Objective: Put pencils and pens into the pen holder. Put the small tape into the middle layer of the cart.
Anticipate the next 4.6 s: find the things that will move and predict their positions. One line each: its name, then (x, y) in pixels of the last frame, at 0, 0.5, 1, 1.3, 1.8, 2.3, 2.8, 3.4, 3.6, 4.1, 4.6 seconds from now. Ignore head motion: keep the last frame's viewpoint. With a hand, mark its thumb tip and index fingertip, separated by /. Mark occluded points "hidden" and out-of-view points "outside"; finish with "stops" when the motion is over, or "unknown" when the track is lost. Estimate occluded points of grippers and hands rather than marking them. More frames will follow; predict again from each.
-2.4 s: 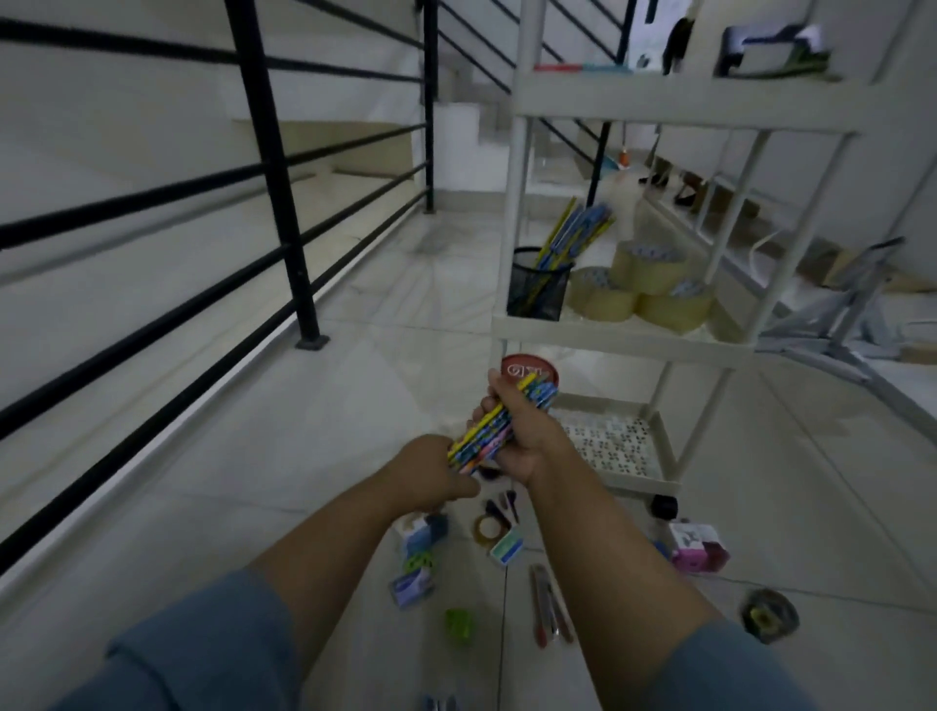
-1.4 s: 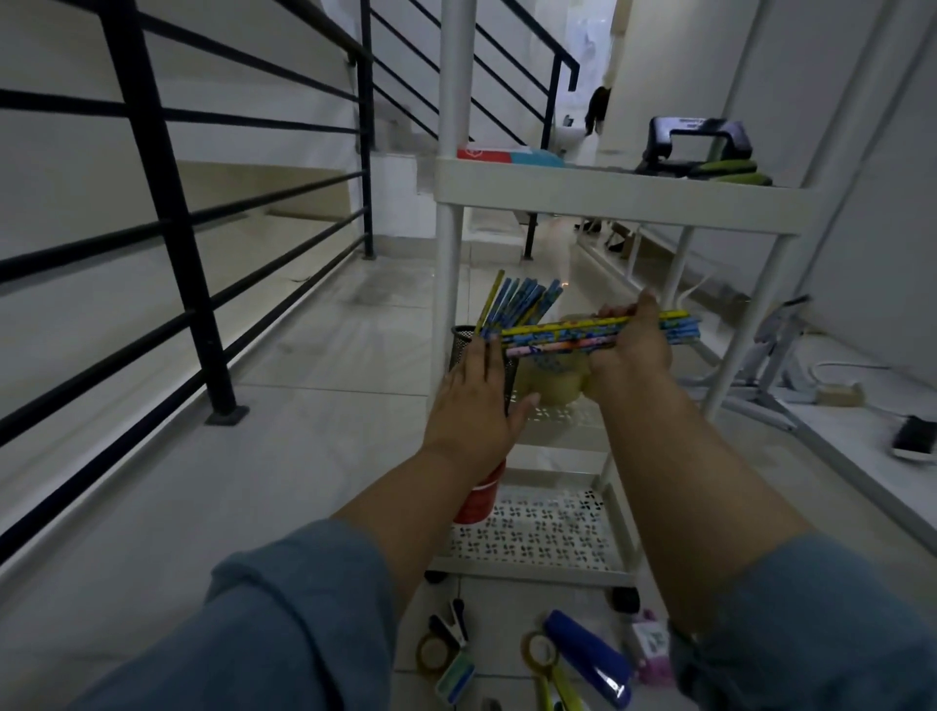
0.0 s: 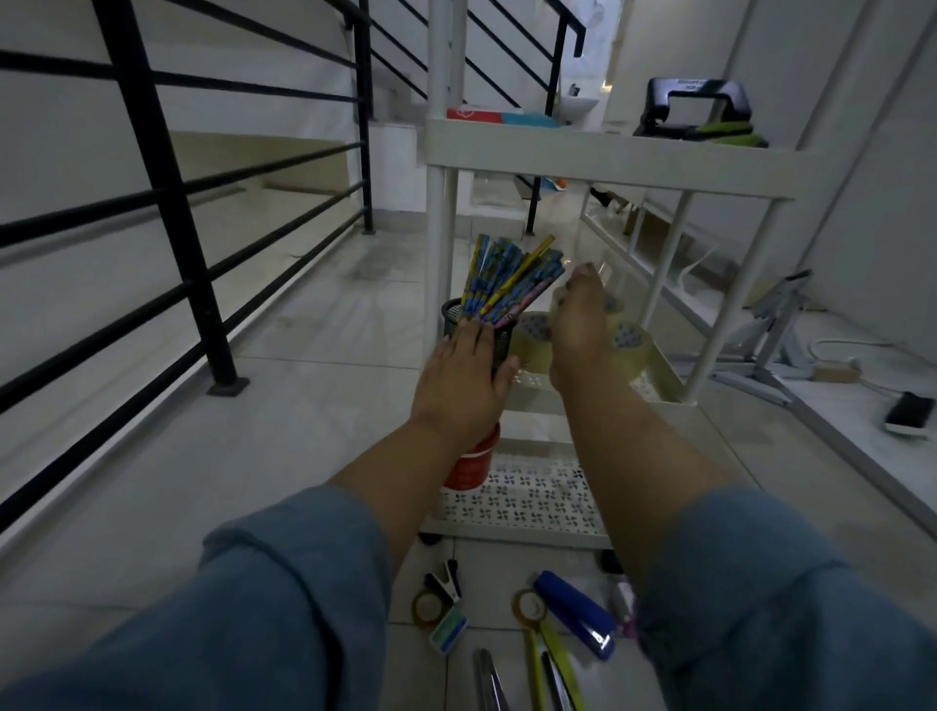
small yellowish tape roll: hidden outside outside outside outside outside outside outside outside (508, 663) (651, 354)
small yellowish tape roll: hidden hidden hidden outside outside outside outside outside outside (499, 661) (634, 353)
small yellowish tape roll: hidden outside outside outside outside outside outside outside outside outside (640, 369)
small yellowish tape roll: hidden hidden outside outside outside outside outside outside outside (416, 668) (588, 388)
left hand: (509, 353)/(486, 314) (417, 603)/(406, 558) outside outside outside outside outside outside outside (439, 684)/(424, 635) (602, 394)/(575, 359)
right hand: (579, 264)/(568, 258) (495, 595)/(478, 581) outside outside outside outside outside outside outside (497, 674)/(487, 644) (634, 359)/(638, 329)

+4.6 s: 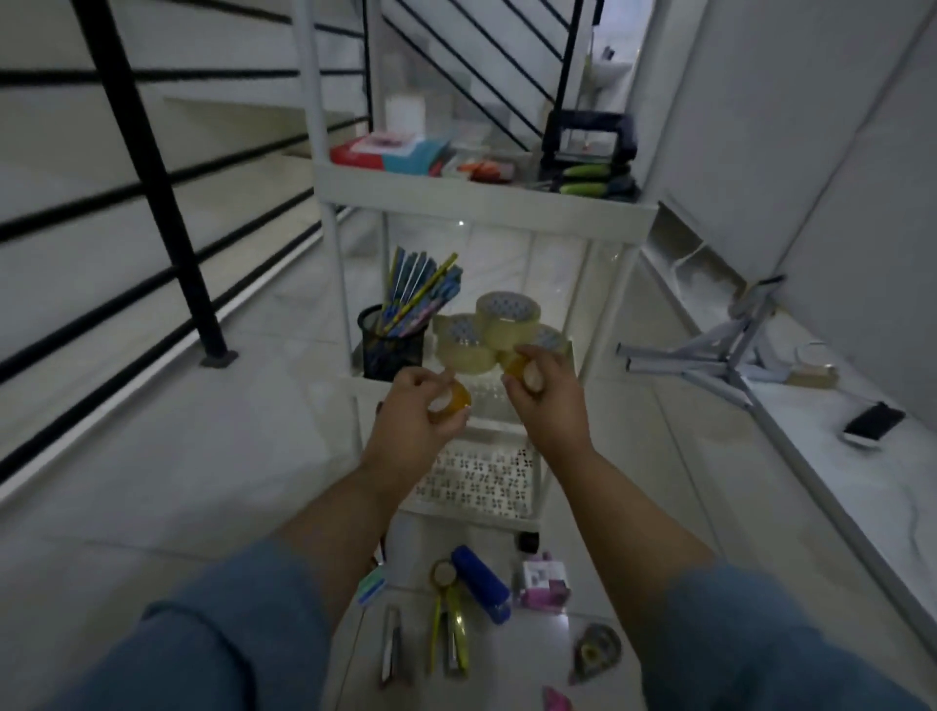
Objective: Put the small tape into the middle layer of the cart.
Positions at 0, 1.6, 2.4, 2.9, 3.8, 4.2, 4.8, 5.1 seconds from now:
small yellowish tape roll: (524, 371) (550, 394) stops
small yellowish tape roll: (514, 368) (546, 403) stops
small yellowish tape roll: (447, 397) (503, 378) (515, 382) (522, 384) stops
small yellowish tape roll: (457, 399) (504, 389) (514, 392) stops
small yellowish tape roll: (444, 573) (444, 573) (444, 573) (444, 573) hidden hidden (400, 553) (355, 559)
left hand: (466, 406)/(453, 371) (515, 389)/(500, 370) unknown
right hand: (508, 375)/(518, 347) (567, 415)/(589, 387) unknown

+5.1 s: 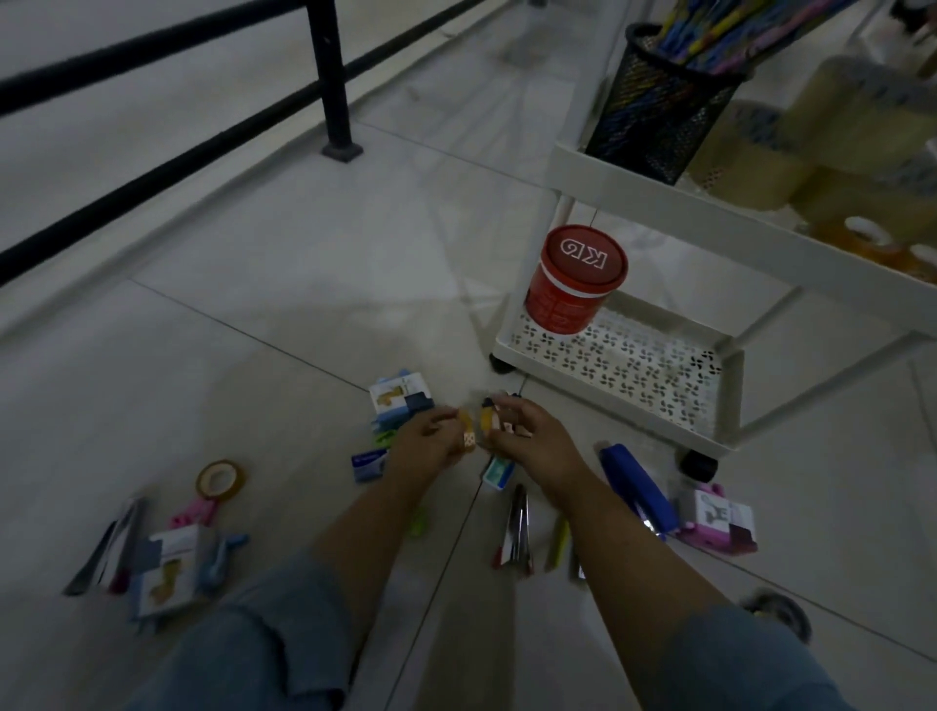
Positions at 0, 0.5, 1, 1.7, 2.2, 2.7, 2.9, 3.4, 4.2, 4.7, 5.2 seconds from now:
small yellowish tape roll: (466, 430) (398, 427) (130, 452) (488, 419) (667, 657) (676, 653) (672, 633) (703, 389) (763, 152) (765, 171) (889, 178)
small yellowish tape roll: (490, 421) (399, 424) (125, 438) (491, 407) (683, 654) (692, 653) (691, 632) (727, 369) (794, 104) (788, 133) (916, 151)
small yellowish tape roll: (220, 479) (220, 479) (219, 482) (538, 497) outside outside outside (902, 427) (844, 276) (815, 200) hidden
small yellowish tape roll: hidden hidden hidden outside outside outside outside outside (878, 255) (832, 187) hidden
left hand: (459, 420)/(461, 416) (392, 412)/(412, 413) (110, 426)/(142, 428) (486, 400)/(500, 405) (678, 626)/(692, 647) (695, 630)/(698, 634) (691, 605)/(697, 610) (708, 349)/(721, 356) (771, 108)/(788, 114) (784, 121)/(783, 144) (923, 146)/(883, 162)
right hand: (483, 431)/(486, 400) (390, 442)/(394, 400) (224, 488)/(197, 452) (520, 507)/(535, 470) outside outside outside (870, 418)/(929, 384) (798, 187)/(821, 151) (823, 180)/(853, 173) (839, 315)/(855, 269)

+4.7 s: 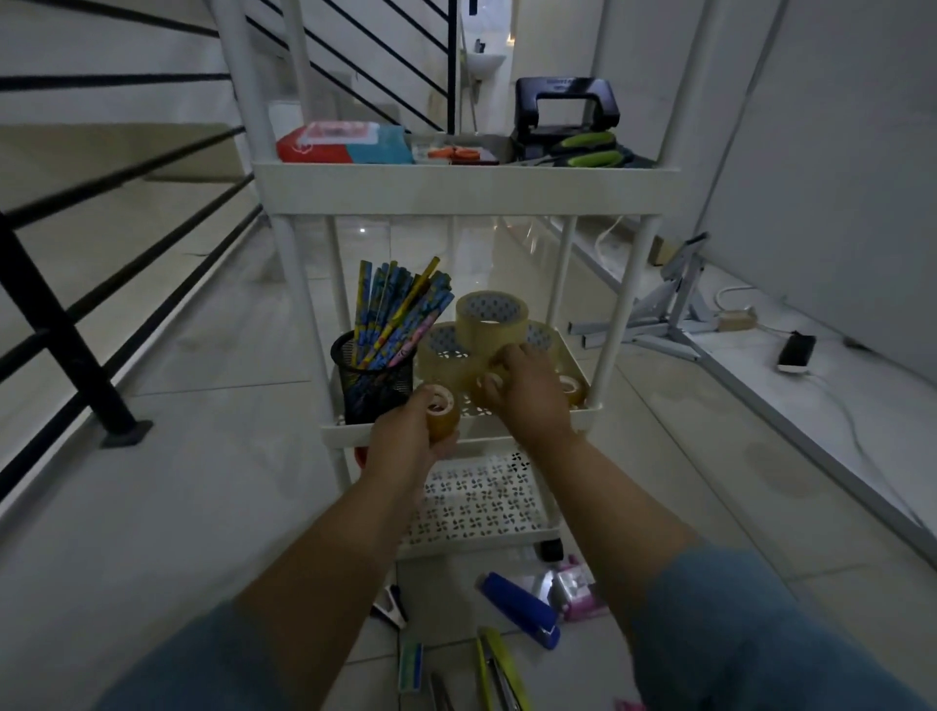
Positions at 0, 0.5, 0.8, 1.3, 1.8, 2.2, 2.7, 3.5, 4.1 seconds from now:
small yellowish tape roll: (441, 418) (511, 371) (540, 386) (551, 378) stops
small yellowish tape roll: (438, 402) (511, 357) (542, 369) (552, 365) (555, 372) stops
small yellowish tape roll: outside outside outside outside outside outside outside outside (577, 677)
small yellowish tape roll: outside outside outside outside outside outside outside outside (574, 696)
left hand: (437, 385)/(444, 393) (514, 352)/(508, 354) (548, 366)/(531, 360) (562, 356)/(529, 364) (544, 356)/(532, 362) (624, 625)/(621, 613) outside outside (567, 660)/(573, 664)
right hand: (485, 379)/(497, 368) (531, 454)/(529, 417) (572, 450)/(565, 414) (617, 445)/(628, 410) (639, 482)/(642, 455) (683, 706)/(677, 678) outside outside/(645, 710) outside

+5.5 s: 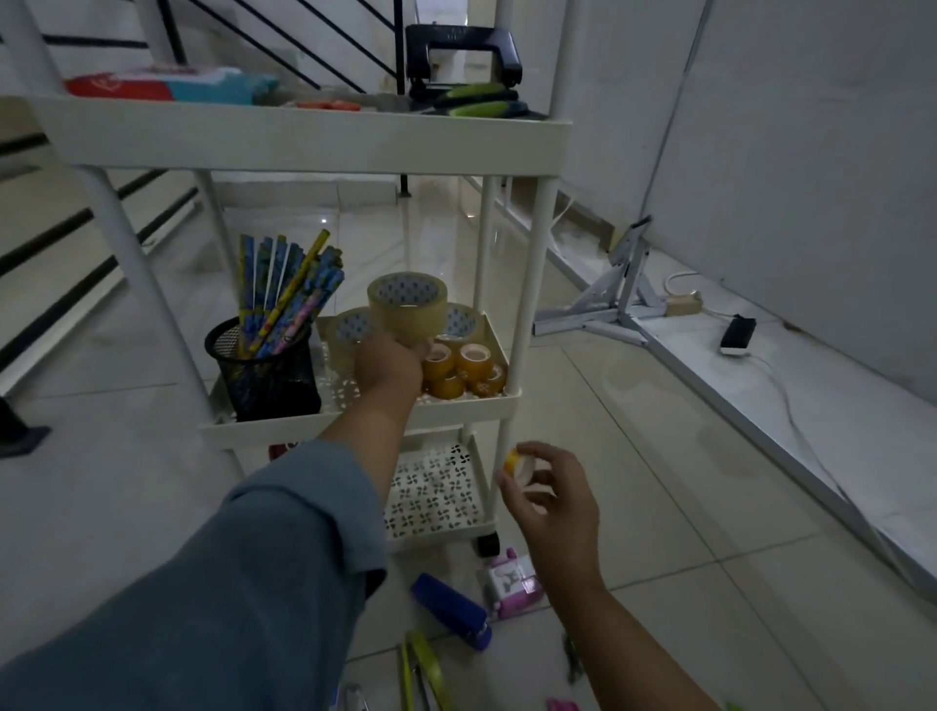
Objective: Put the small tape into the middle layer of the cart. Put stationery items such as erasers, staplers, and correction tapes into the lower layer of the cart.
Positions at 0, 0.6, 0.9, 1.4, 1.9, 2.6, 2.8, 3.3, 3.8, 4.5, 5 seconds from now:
tiny tape roll with white core: (520, 466) (445, 343) (433, 352) (454, 346) stops
small green and blue staple box: (328, 682) (328, 682) (328, 682) (328, 682) (328, 682) outside (337, 698) outside outside (446, 701) (403, 570)
small green and blue staple box: outside outside outside outside outside outside outside outside outside (463, 692) (414, 564)
left hand: (429, 337)/(414, 357) (392, 334)/(391, 367) (385, 377)/(380, 393) (398, 573)/(400, 542) (335, 696)/(312, 650) outside/(327, 690) (355, 707)/(340, 677) outside/(441, 689) outside/(480, 696) (454, 689)/(471, 692) (404, 553)/(420, 553)
right hand: (497, 477)/(515, 449) (444, 338)/(449, 323) (440, 344)/(453, 327) (444, 571)/(435, 553) outside outside outside outside outside/(476, 707) outside/(447, 663) (430, 561)/(411, 536)

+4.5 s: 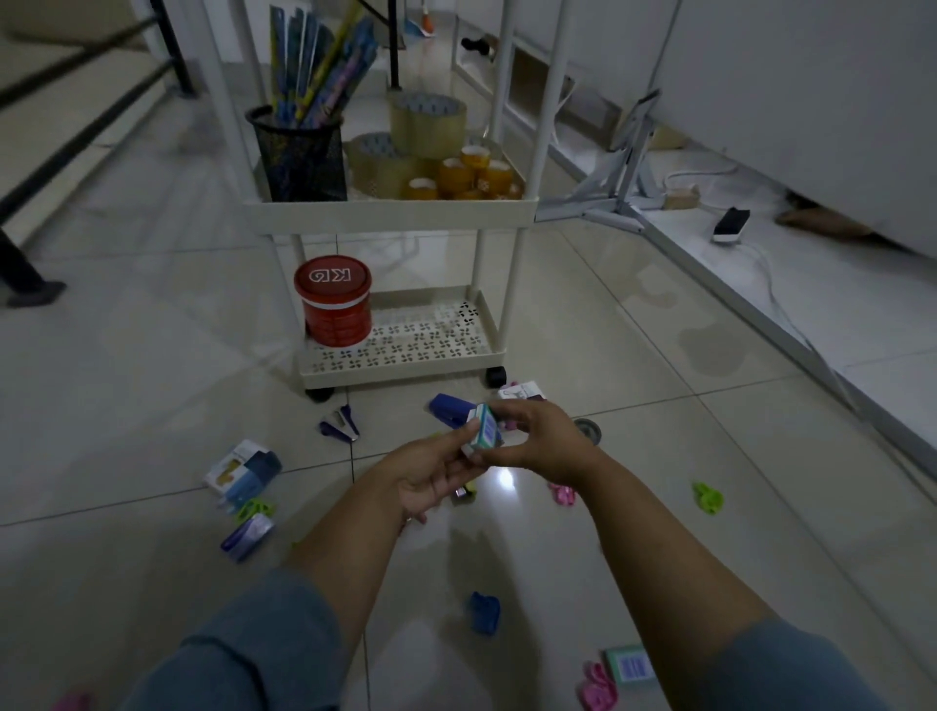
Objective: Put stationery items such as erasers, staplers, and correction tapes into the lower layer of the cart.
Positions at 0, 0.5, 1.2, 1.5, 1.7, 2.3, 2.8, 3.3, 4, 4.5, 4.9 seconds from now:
small green and blue staple box: (474, 434) (445, 300) (373, 190) (367, 202) (370, 204) (354, 197) hidden hidden hidden hidden hidden
small green and blue staple box: (488, 428) (457, 294) (377, 183) (368, 195) (369, 199) (359, 194) stops
small green staple box with barcode: (631, 666) (631, 666) (631, 666) (631, 666) (631, 666) (631, 666) (631, 666) (631, 666) (631, 666) (616, 625) (527, 479)
small blue and white box: (246, 537) (246, 537) (246, 537) (246, 537) (246, 537) (246, 537) (246, 537) (357, 527) (515, 512) (534, 522) (489, 482)
left hand: (480, 426)/(492, 438) (446, 288)/(458, 294) (359, 235)/(343, 218) (362, 234)/(347, 217) (360, 233)/(345, 216) (360, 257)/(347, 224) (390, 487)/(376, 458) (265, 528)/(238, 517) (519, 493)/(513, 489) (523, 521)/(532, 500) (476, 480)/(476, 458)
right hand: (473, 457)/(473, 412) (469, 291)/(451, 276) (377, 183)/(384, 177) (364, 193)/(378, 191) (366, 182)/(382, 178) (395, 191)/(389, 195) (428, 455)/(419, 445) (436, 504)/(426, 490) (590, 559)/(588, 535) (605, 638)/(605, 610) (514, 468)/(524, 463)

